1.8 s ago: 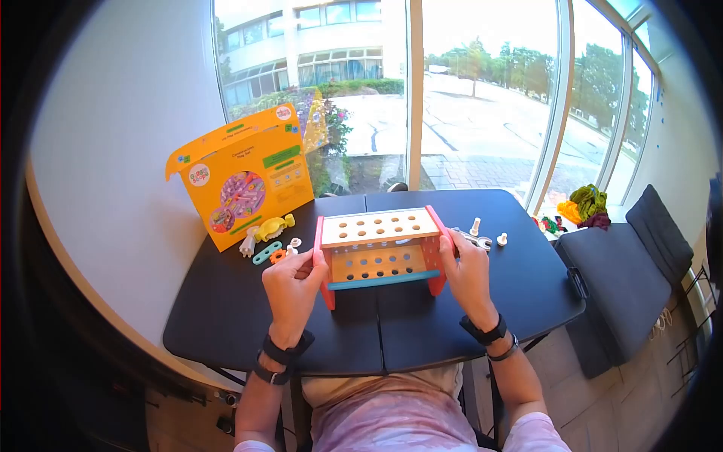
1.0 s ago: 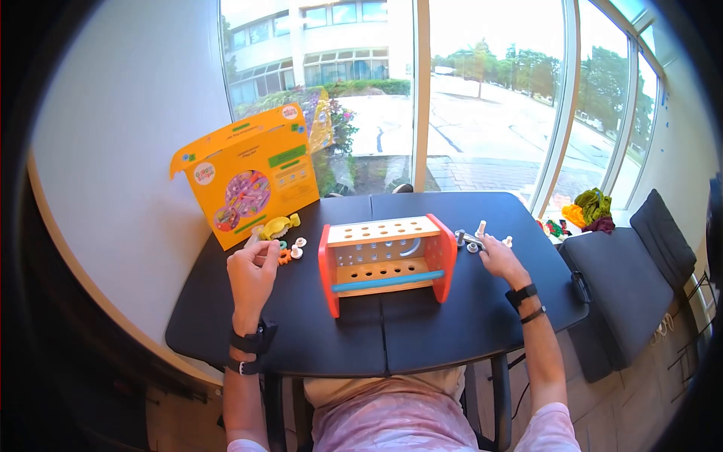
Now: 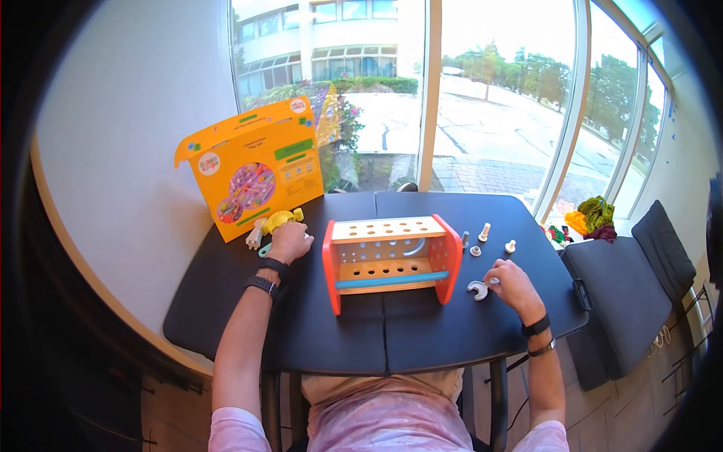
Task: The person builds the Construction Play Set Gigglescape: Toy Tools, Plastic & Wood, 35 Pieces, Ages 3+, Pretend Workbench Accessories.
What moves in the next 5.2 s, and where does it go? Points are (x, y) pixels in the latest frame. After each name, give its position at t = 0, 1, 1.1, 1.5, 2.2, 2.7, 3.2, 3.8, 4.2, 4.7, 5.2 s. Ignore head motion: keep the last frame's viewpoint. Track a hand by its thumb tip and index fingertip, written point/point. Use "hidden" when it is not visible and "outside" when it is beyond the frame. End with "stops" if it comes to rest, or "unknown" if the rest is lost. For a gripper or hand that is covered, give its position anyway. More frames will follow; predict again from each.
wooden toy workbench with red sides: (392, 260) (392, 260) (392, 260) (392, 260) (392, 260) (392, 260) (392, 260) (395, 259) (413, 257) (422, 255) (422, 255)
pale toy wrench: (486, 286) (395, 300) (388, 303) (385, 302) (384, 304) (376, 307) (372, 316) (367, 320) (373, 302) (376, 295) (375, 294)
white toy nut: (307, 236) (340, 259) (339, 260) (340, 270) (363, 302) (362, 294) (362, 291) (359, 301) (367, 277) hidden hidden
left hand: (309, 239)/(303, 236) (339, 267)/(336, 245) (339, 268)/(337, 249) (345, 278)/(344, 256) (356, 298)/(364, 289) (350, 279)/(354, 280) (335, 263)/(339, 261) (323, 255)/(326, 238) (348, 255)/(350, 239) (349, 252)/(353, 233) (298, 244)/(294, 237)
right hand: (493, 286)/(487, 281) (409, 332)/(408, 301) (402, 334)/(400, 305) (399, 332)/(396, 302) (416, 319)/(400, 300) (397, 335)/(386, 306) (385, 337)/(376, 320) (378, 334)/(371, 324) (381, 312)/(374, 302) (381, 298)/(374, 287) (379, 302)/(370, 289)

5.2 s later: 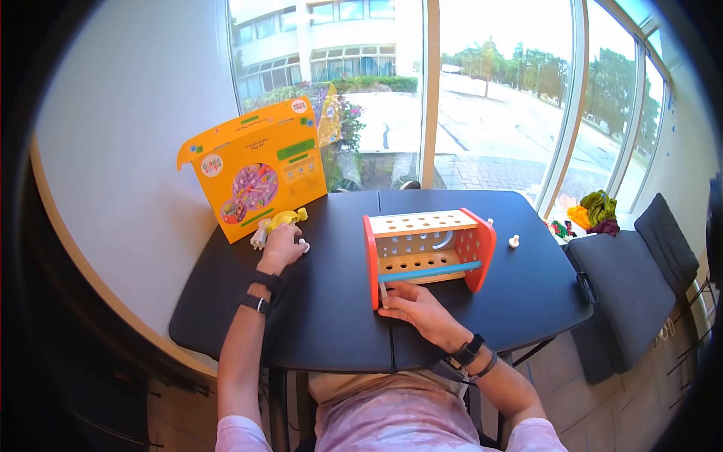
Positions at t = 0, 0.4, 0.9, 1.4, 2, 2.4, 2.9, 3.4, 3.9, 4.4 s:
short white toy bolt: (304, 245) (328, 250) (357, 262) (361, 261) stops
left hand: (303, 243)/(298, 237) (332, 256)/(326, 252) (359, 269)/(359, 257) (357, 270)/(366, 257) (367, 264)/(363, 250) (366, 265)/(364, 252) (364, 265)/(363, 252) (362, 257)/(363, 240) (359, 258)/(362, 247) (360, 255)/(364, 255)
right hand: (386, 299)/(377, 286) (387, 298)/(378, 287) (386, 299)/(378, 288) (386, 299)/(377, 291) (385, 297)/(376, 287) (385, 292)/(377, 286) (381, 287)/(375, 289) stops

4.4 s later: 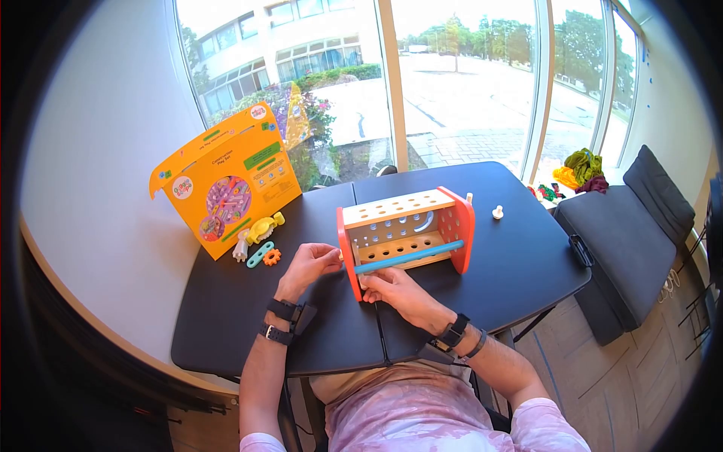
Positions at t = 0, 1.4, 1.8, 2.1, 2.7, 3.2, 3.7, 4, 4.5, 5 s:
wooden toy workbench with red sides: (406, 236) (406, 236) (406, 236) (406, 236) (406, 236) (406, 236) (406, 236) (406, 236) (399, 238) (369, 242)
pale toy wrench: (360, 272) (359, 273) (359, 274) (359, 275) (359, 276) (359, 277) (367, 295) (378, 305) (447, 261) (461, 256)
left hand: (338, 252)/(344, 251) (341, 255)/(342, 239) (340, 252)/(338, 234) (341, 254)/(337, 234) (339, 252)/(337, 239) (341, 255)/(333, 240) (332, 240)/(327, 227) (331, 224)/(333, 210) (351, 253)/(344, 221) (316, 253)/(308, 225)

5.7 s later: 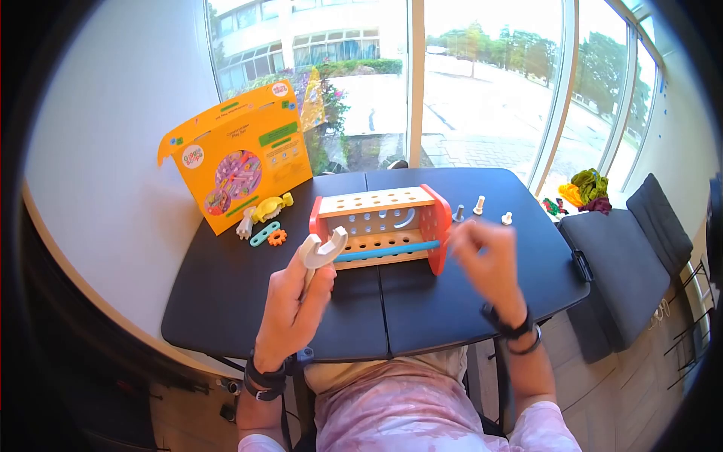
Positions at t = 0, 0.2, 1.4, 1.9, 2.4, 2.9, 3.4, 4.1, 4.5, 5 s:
pale toy wrench: (319, 255) (332, 254) (368, 264) (383, 273) (385, 275) (396, 298) (393, 287) (391, 274) (398, 248) (393, 240)
gray toy nut: (456, 219) (456, 219) (471, 212) (404, 270) (405, 262) (407, 263) (396, 250) (392, 240) (395, 223) (389, 218)
gray toy bolt: (460, 211) (460, 211) (460, 211) (460, 211) (460, 211) (460, 211) (460, 211) (448, 196) (420, 158) (405, 170)
left hand: (333, 272)/(336, 262) (334, 270)/(335, 263) (351, 278)/(358, 254) (355, 287)/(374, 258) (374, 293)/(378, 263) (398, 310)/(415, 292) (392, 294)/(412, 279) (390, 278)/(406, 263) (396, 252)/(413, 246) (392, 239)/(407, 237)
right hand: (453, 232)/(455, 241) (467, 201)/(465, 205) (472, 214)/(471, 209) (419, 256)/(412, 261) (423, 253)/(408, 257) (416, 250)/(423, 265) (472, 179)/(468, 180) (451, 201)/(448, 198) (422, 163)/(423, 155) (408, 174)/(409, 165)

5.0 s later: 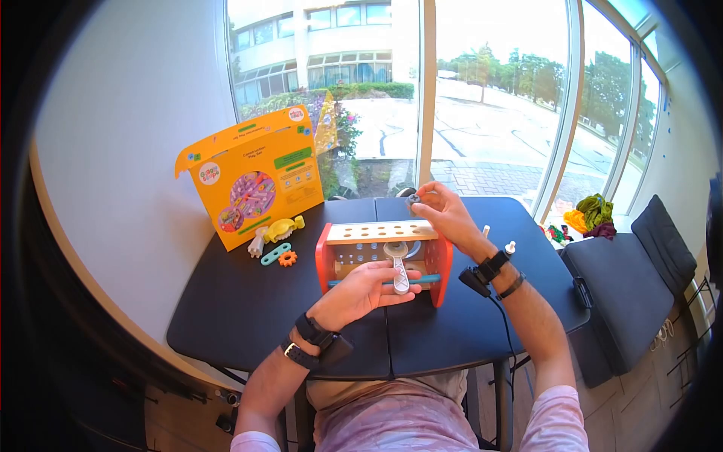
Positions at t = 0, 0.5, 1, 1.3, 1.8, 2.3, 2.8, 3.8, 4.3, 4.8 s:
gray toy bolt: (412, 201) (395, 215) (395, 222) stops
left hand: (398, 266)/(412, 265) (395, 263)/(410, 265) (397, 265)/(410, 263) (398, 263)/(409, 261) (398, 255)/(409, 252) (394, 251)/(407, 246) stops
right hand: (415, 205)/(417, 196) (396, 210)/(396, 206) (398, 216)/(398, 215) (398, 215)/(399, 214) (398, 219)/(398, 218) (394, 216)/(398, 213) (384, 215)/(399, 213) (386, 211)/(402, 215) stops

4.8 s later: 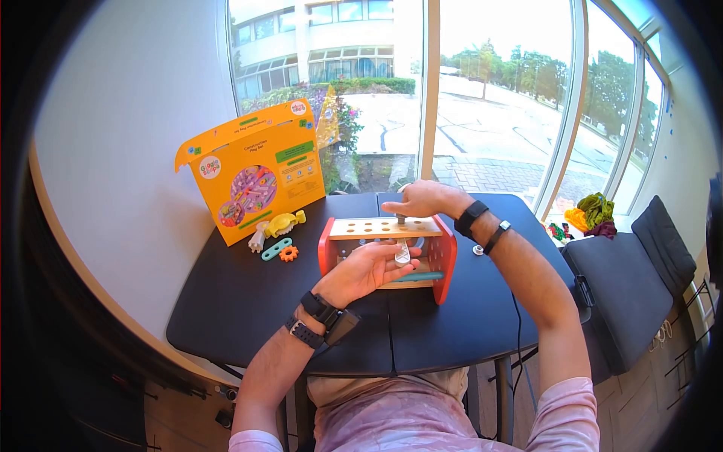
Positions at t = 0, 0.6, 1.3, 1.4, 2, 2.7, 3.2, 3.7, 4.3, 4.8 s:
pale toy wrench: (402, 253) (403, 253) (402, 252) (402, 252) (403, 253) (403, 253) (403, 253) (403, 253) (407, 280) (416, 320)
right hand: (389, 207)/(410, 214) (389, 206)/(404, 211) (390, 210)/(409, 215) (389, 209)/(411, 216) (388, 212)/(407, 217) (392, 215)/(410, 219) (391, 217)/(407, 220) (392, 218)/(404, 221) (405, 212)/(433, 220) (430, 342)/(416, 315)

